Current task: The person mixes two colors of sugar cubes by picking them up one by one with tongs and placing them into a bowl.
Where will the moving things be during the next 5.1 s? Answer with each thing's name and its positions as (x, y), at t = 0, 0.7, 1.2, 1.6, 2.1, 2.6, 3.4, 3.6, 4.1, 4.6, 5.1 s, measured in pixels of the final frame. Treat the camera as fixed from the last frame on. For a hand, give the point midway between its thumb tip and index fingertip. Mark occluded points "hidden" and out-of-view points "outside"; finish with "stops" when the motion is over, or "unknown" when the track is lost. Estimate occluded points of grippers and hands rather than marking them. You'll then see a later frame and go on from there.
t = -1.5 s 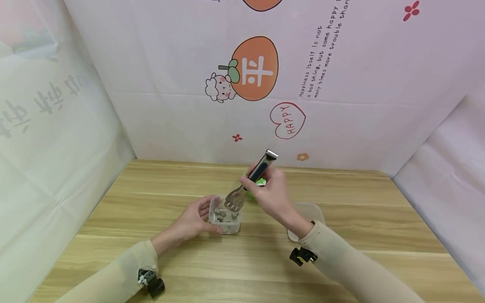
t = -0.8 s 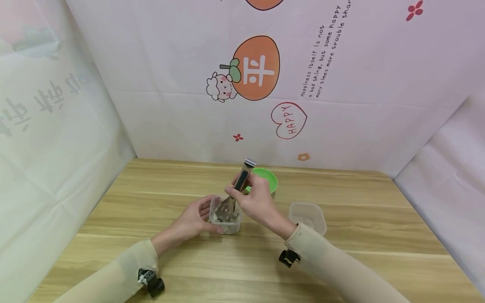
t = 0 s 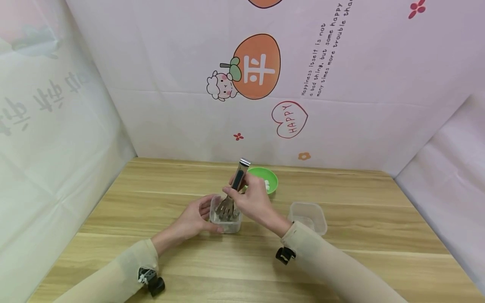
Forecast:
metal tongs with black grip: (235, 189) (232, 187) (239, 184) (248, 178) (271, 160) (283, 152) (283, 152) (282, 152) (271, 162) (246, 178) (229, 187)
brown sugar cube: hidden hidden hidden (226, 211) (241, 189) (256, 179) stops
right hand: (231, 188) (228, 187) (236, 183) (246, 174) (270, 155) (282, 147) (282, 148) (281, 149) (268, 159) (243, 177) (226, 187)

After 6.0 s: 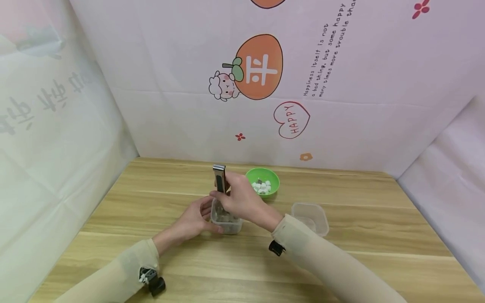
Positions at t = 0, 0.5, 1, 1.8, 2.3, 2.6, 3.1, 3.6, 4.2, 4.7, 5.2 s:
metal tongs with black grip: (221, 191) (223, 192) (225, 192) (242, 176) (269, 159) (277, 157) (276, 162) (277, 163) (280, 164) (272, 165) (252, 177)
brown sugar cube: hidden hidden hidden (229, 204) (246, 185) (256, 182) (260, 189) stops
right hand: (219, 193) (221, 193) (224, 192) (239, 176) (265, 158) (274, 155) (273, 161) (275, 160) (277, 160) (268, 165) (248, 177)

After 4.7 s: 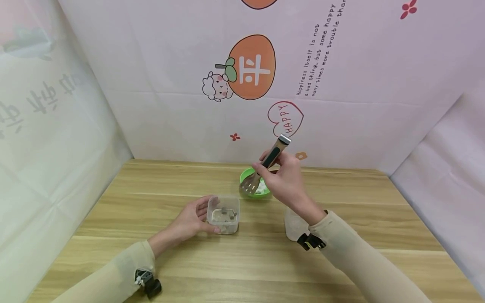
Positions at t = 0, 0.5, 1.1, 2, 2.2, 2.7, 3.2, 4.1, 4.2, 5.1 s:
metal tongs with black grip: (265, 164) (246, 176) (231, 187) (226, 190) (227, 189) (232, 184) (251, 171) (275, 162) (276, 162) (271, 166)
brown sugar cube: (224, 211) (224, 211) hidden hidden hidden (223, 211) (232, 197) (260, 187) (260, 188) hidden
right hand: (261, 164) (241, 177) (228, 186) (225, 189) (224, 189) (229, 183) (247, 170) (273, 159) (274, 159) (268, 163)

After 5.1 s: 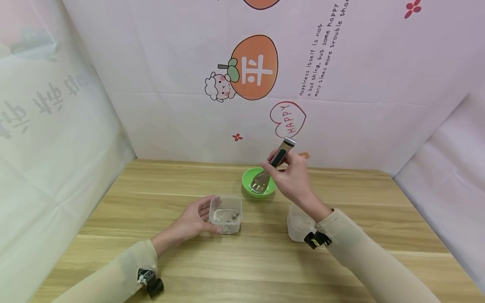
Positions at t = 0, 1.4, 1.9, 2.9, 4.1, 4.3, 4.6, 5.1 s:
metal tongs with black grip: (273, 166) (237, 192) (235, 192) (237, 191) (272, 164) (277, 162) (280, 161) (282, 161)
brown sugar cube: (234, 215) hidden hidden (230, 213) (252, 187) (258, 186) (262, 185) (266, 190)
right hand: (270, 163) (234, 191) (231, 193) (234, 190) (267, 162) (273, 159) (277, 158) (280, 158)

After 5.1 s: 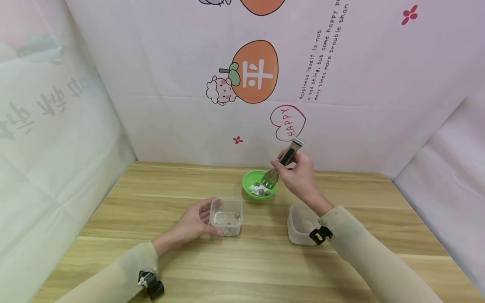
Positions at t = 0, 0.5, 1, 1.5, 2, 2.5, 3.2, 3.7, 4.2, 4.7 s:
metal tongs with black grip: (283, 163) (272, 169) (249, 186) (239, 196) (236, 197) (237, 195) (240, 192) (246, 188) (258, 182) (270, 172)
brown sugar cube: (236, 216) (236, 216) hidden hidden hidden hidden (227, 217) (228, 212) (235, 206) (243, 196)
right hand: (280, 160) (267, 169) (244, 185) (236, 196) (232, 197) (234, 193) (236, 192) (241, 187) (253, 181) (265, 172)

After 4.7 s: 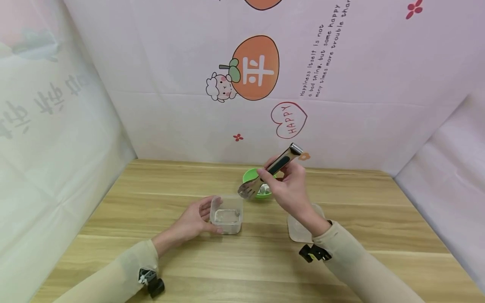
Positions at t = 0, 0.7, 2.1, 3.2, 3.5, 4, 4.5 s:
metal tongs with black grip: (271, 171) (278, 159) (267, 167) (243, 187) (241, 190) stops
brown sugar cube: (243, 194) (258, 183) hidden hidden hidden hidden hidden
right hand: (266, 170) (276, 155) (263, 165) (238, 187) (238, 188) (235, 190) (236, 192)

